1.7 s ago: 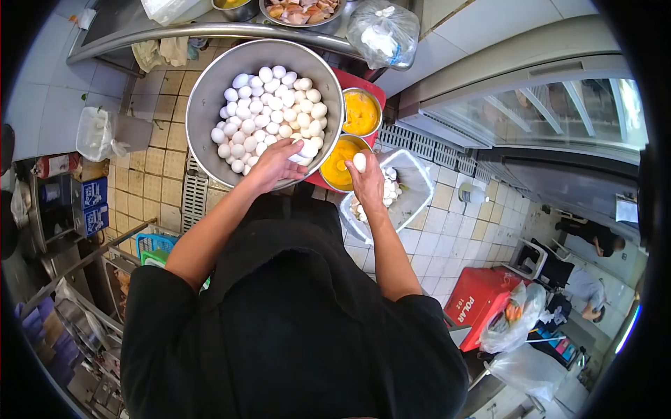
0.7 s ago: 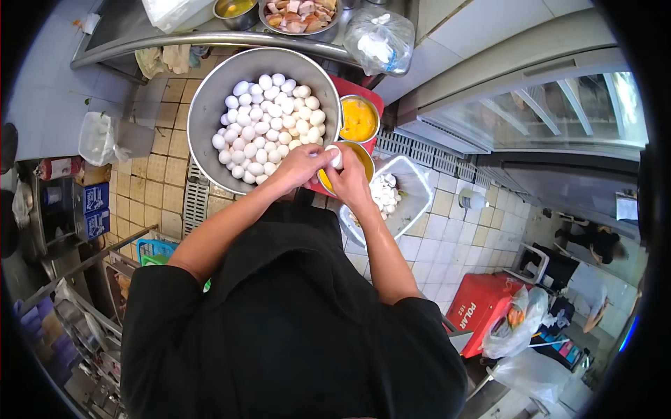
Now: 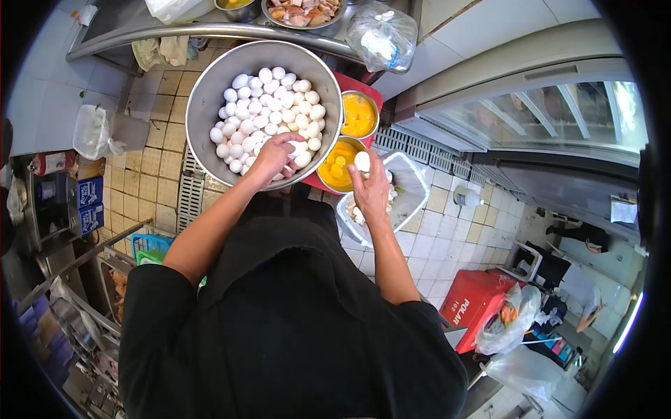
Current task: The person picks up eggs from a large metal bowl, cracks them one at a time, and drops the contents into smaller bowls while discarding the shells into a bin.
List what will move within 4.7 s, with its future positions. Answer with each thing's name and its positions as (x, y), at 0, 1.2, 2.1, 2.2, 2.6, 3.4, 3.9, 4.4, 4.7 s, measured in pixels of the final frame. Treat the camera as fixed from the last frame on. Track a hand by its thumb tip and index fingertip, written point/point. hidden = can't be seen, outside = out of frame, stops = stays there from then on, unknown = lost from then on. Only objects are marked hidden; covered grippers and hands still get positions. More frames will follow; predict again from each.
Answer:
white egg: (295, 151) (355, 165) (380, 184) hidden hidden hidden hidden hidden hidden
white egg: hidden hidden hidden hidden (327, 117) (349, 158) (363, 171) hidden hidden
white egg: hidden hidden hidden hidden hidden hidden hidden (333, 178) (346, 155)
white egg: hidden hidden hidden hidden hidden hidden (294, 135) (325, 168) (294, 149)
white egg: hidden hidden hidden hidden hidden hidden (278, 150) (302, 180) (275, 169)
left hand: (294, 147)/(302, 143) (298, 143)/(292, 140) (316, 134)/(307, 123) (317, 136)/(308, 124) (330, 121)/(330, 119) (310, 130)/(297, 117) (293, 134)/(296, 138) (314, 165)/(328, 174) (283, 147)/(295, 151)
right hand: (350, 167)/(367, 150) (343, 165)/(358, 156) (375, 190)/(390, 179) (372, 188)/(386, 174) (324, 123)/(335, 102) (337, 160)/(349, 147) (354, 173)/(368, 163) (331, 194)/(339, 158) (332, 159)/(340, 147)

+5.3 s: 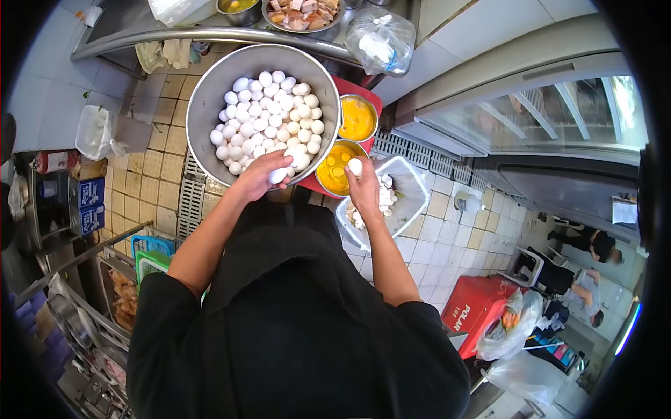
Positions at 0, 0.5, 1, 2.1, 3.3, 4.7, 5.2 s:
white egg: (355, 167) (384, 178) hidden hidden hidden hidden hidden
white egg: (298, 158) (307, 154) (340, 155) (359, 170) hidden hidden hidden
white egg: (279, 174) (290, 159) (302, 158) (281, 168) (353, 163) hidden hidden
white egg: hidden hidden hidden hidden hidden (307, 140) (340, 145)
white egg: hidden hidden hidden hidden hidden (288, 152) (268, 169)
left hand: (290, 158)/(295, 158) (312, 167)/(305, 147) (323, 172)/(310, 137) (286, 150)/(288, 152) (297, 156)/(288, 149) (303, 138)/(305, 143) (278, 157)/(286, 147)
right hand: (346, 169)/(358, 157) (372, 178)/(389, 167) (333, 156)/(333, 149) (347, 171)/(363, 156) (342, 164)/(357, 153) (319, 153)/(326, 132) (330, 152)/(342, 134)

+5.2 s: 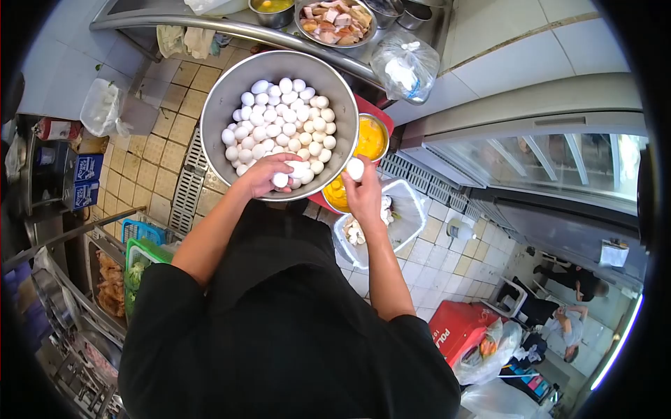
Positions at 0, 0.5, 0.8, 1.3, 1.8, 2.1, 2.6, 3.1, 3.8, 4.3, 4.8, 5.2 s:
white egg: (355, 168) (363, 181) (375, 186) hidden hidden hidden hidden hidden hidden hidden hidden hidden
white egg: (299, 170) (305, 171) (315, 173) (349, 189) (359, 180) (367, 184) (364, 182) hidden hidden hidden hidden hidden
white egg: (280, 179) (288, 182) (298, 185) (327, 194) (282, 181) (292, 185) (294, 181) (339, 185) (358, 183) (365, 187) hidden hidden
left hand: (291, 169)/(301, 160) (300, 172)/(306, 161) (314, 175)/(318, 165) (352, 188)/(353, 173) (297, 161)/(297, 164) (308, 167)/(306, 171) (303, 164)/(304, 169) (341, 187)/(341, 175) (300, 177)/(295, 175) (306, 191)/(300, 183) (249, 157)/(251, 127) (257, 159)/(245, 134)
right hand: (345, 173)/(359, 157) (353, 184)/(368, 173) (363, 189)/(381, 175) (337, 198)/(349, 172) (348, 183)/(361, 171) (356, 183)/(370, 177) (352, 184)/(368, 174) (354, 212)/(380, 185) (347, 184)/(359, 173) (354, 187)/(369, 178) (377, 212)/(393, 203) (294, 155)/(301, 144)

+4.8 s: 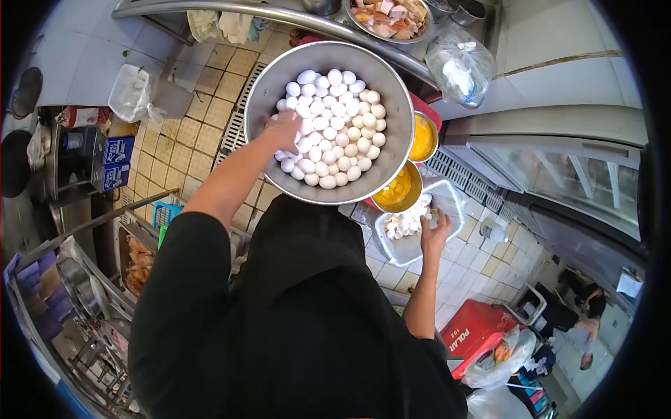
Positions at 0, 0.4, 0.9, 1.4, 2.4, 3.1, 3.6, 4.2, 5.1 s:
white egg: hidden hidden hidden hidden (406, 178) (412, 189) (432, 223) hidden hidden
white egg: hidden hidden hidden hidden (319, 153) (353, 181) (368, 183) (412, 180) (428, 206)
white egg: hidden hidden hidden hidden (321, 136) (354, 161) (369, 164) (361, 152) (368, 171)
white egg: hidden hidden hidden hidden (304, 136) (336, 163) (350, 164) (344, 157) (351, 174)
white egg: hidden hidden hidden hidden hidden (334, 175) (348, 179) (345, 171) (349, 186)
left hand: (295, 152)/(298, 120) (304, 155)/(290, 126) (304, 157)/(294, 140) (295, 168)/(303, 154) (319, 147)/(324, 129) (352, 172)/(354, 153) (368, 177)/(370, 154) (364, 164)/(362, 149) (368, 180)/(368, 172)
right hand: (423, 217)/(439, 209) (348, 159)/(355, 146) (318, 158)/(317, 142) (328, 166)/(331, 161) (394, 181)/(410, 168) (403, 187)/(417, 181) (426, 221)/(447, 211) (401, 184)/(411, 169) (419, 205)/(433, 198)

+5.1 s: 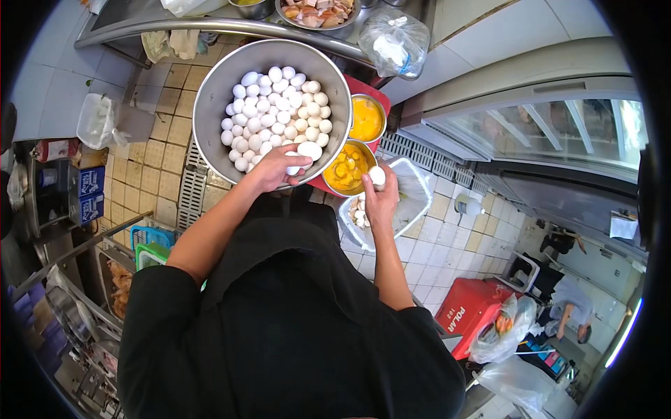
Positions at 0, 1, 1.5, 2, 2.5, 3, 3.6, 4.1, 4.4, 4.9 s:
white egg: (309, 151) (356, 159) (366, 169) hidden hidden hidden hidden hidden hidden hidden
white egg: (292, 156) (292, 153) (303, 158) (336, 170) (337, 156) (359, 170) (386, 186) hidden hidden hidden
white egg: (292, 169) (280, 163) (291, 167) (314, 172) (284, 164) (282, 165) (292, 161) (343, 153) (348, 161) (361, 167)
left hand: (309, 159)/(310, 153) (294, 154)/(300, 142) (305, 158)/(310, 147) (331, 163)/(338, 150) (298, 152)/(300, 146) (293, 150)/(295, 153) (294, 150)/(299, 147) (342, 156)/(337, 147) (280, 149)/(274, 146) (286, 180)/(287, 168)
right hand: (366, 176)/(380, 167) (346, 162)/(358, 148) (356, 171)/(372, 159) (337, 179)/(348, 157) (329, 160)/(340, 142) (348, 172)/(362, 160) (375, 185)/(392, 177) (333, 161)/(345, 142) (336, 165)/(348, 151) (351, 168)/(363, 160)

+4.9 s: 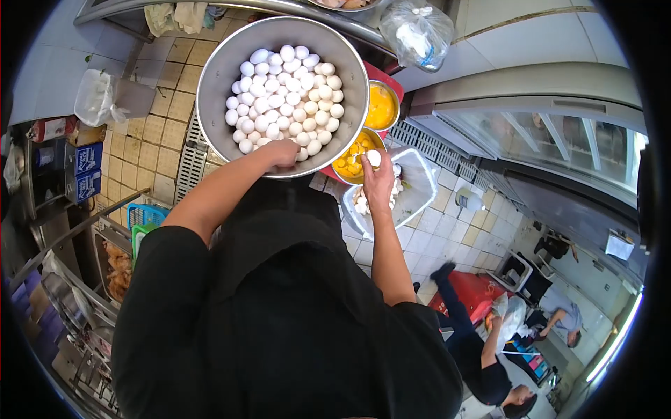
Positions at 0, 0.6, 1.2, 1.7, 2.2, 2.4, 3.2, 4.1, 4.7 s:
white egg: hidden (321, 120) (365, 161) (364, 154) (379, 161) (397, 176) hidden hidden hidden
white egg: hidden hidden hidden hidden (308, 118) (317, 134) (353, 145) (398, 186) hidden
white egg: hidden hidden hidden hidden (296, 139) (301, 148) (301, 142) (309, 146) (353, 143)
left hand: (293, 165)/(295, 152) (324, 127)/(320, 115) (259, 133)/(268, 114) (264, 117)/(268, 102) (299, 119)/(307, 116) (311, 129)/(314, 128) (313, 121)/(314, 129) (316, 153)/(316, 140) (332, 116)/(331, 119)
right hand: (363, 158)/(376, 151) (361, 164)/(386, 143) (350, 163)/(363, 151) (350, 156)/(366, 143) (368, 163)/(385, 154) (384, 176)/(402, 168) (343, 150)/(357, 136) (387, 188)/(406, 178) (346, 149)/(359, 132)

